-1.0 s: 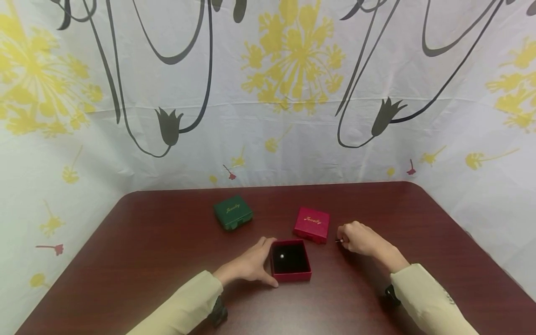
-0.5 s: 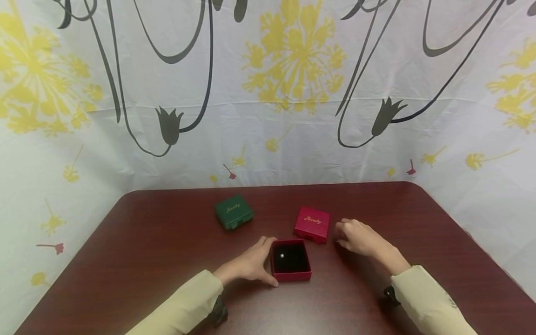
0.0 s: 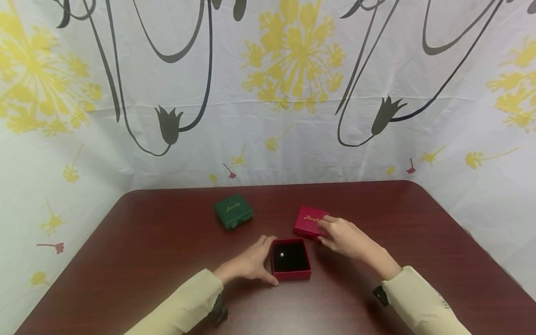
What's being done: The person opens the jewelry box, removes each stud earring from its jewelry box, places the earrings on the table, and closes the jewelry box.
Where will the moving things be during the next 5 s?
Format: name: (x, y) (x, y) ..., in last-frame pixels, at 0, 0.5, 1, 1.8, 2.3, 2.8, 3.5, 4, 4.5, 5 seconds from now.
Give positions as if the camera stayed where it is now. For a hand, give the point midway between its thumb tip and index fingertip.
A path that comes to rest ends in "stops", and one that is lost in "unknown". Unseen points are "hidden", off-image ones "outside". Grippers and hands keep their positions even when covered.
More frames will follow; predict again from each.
right hand: (324, 236) (305, 248) (294, 256) (291, 260) (288, 259) stops

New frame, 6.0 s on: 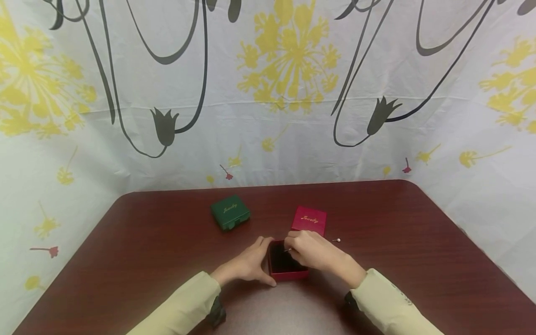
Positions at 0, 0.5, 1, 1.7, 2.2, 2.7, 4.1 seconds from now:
pearl stud earring: (289, 250) (301, 243) (318, 240) (328, 244) (334, 248) (334, 247) (339, 249)
right hand: (293, 253) (305, 245) (323, 240) (342, 246) (343, 249) (344, 249) (321, 229)

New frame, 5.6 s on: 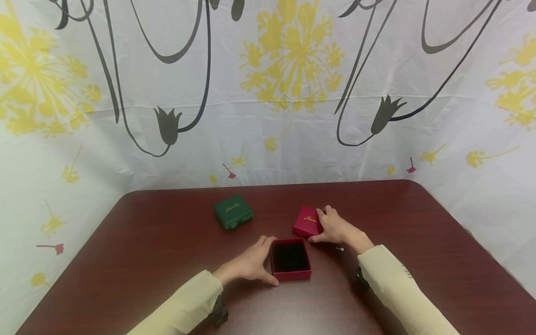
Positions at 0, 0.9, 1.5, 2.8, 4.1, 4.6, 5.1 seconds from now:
red jewelry box base: (291, 260) (291, 260) (291, 260) (291, 260) (290, 276) stops
red jewelry box lid: (311, 221) (308, 222) (294, 239) (287, 252) stops
right hand: (319, 226) (318, 226) (303, 243) (295, 255) (295, 252) (292, 255) (286, 254)

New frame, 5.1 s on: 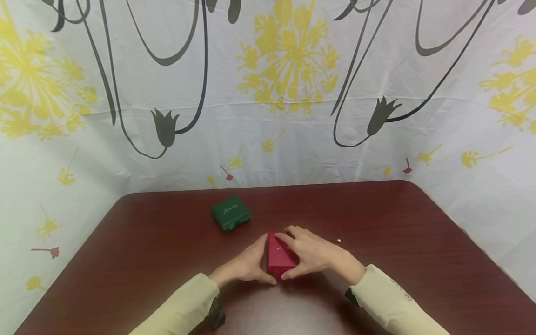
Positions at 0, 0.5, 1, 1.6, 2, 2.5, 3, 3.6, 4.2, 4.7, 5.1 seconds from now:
right hand: (284, 255) (282, 255) (282, 257) (282, 257) (282, 258) (289, 258) (296, 257) (299, 256) stops

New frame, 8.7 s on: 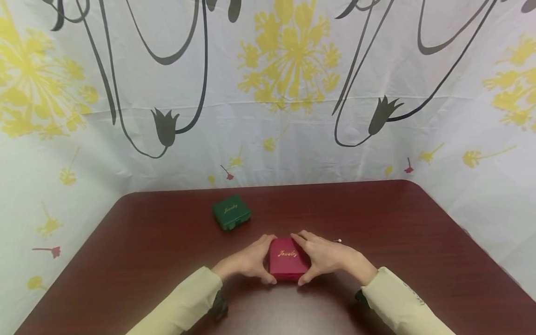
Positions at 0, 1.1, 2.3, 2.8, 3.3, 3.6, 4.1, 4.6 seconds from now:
red jewelry box base: (288, 278) (289, 279) (291, 240) (291, 225) hidden hidden hidden hidden
red jewelry box lid: (288, 257) (289, 257) (291, 223) (291, 209) (291, 202) stops
left hand: (283, 260) (282, 260) (285, 224) (285, 210) (291, 205) (293, 207) (290, 208) (284, 207)
right hand: (298, 258) (300, 260) (304, 224) (303, 210) (304, 203) stops

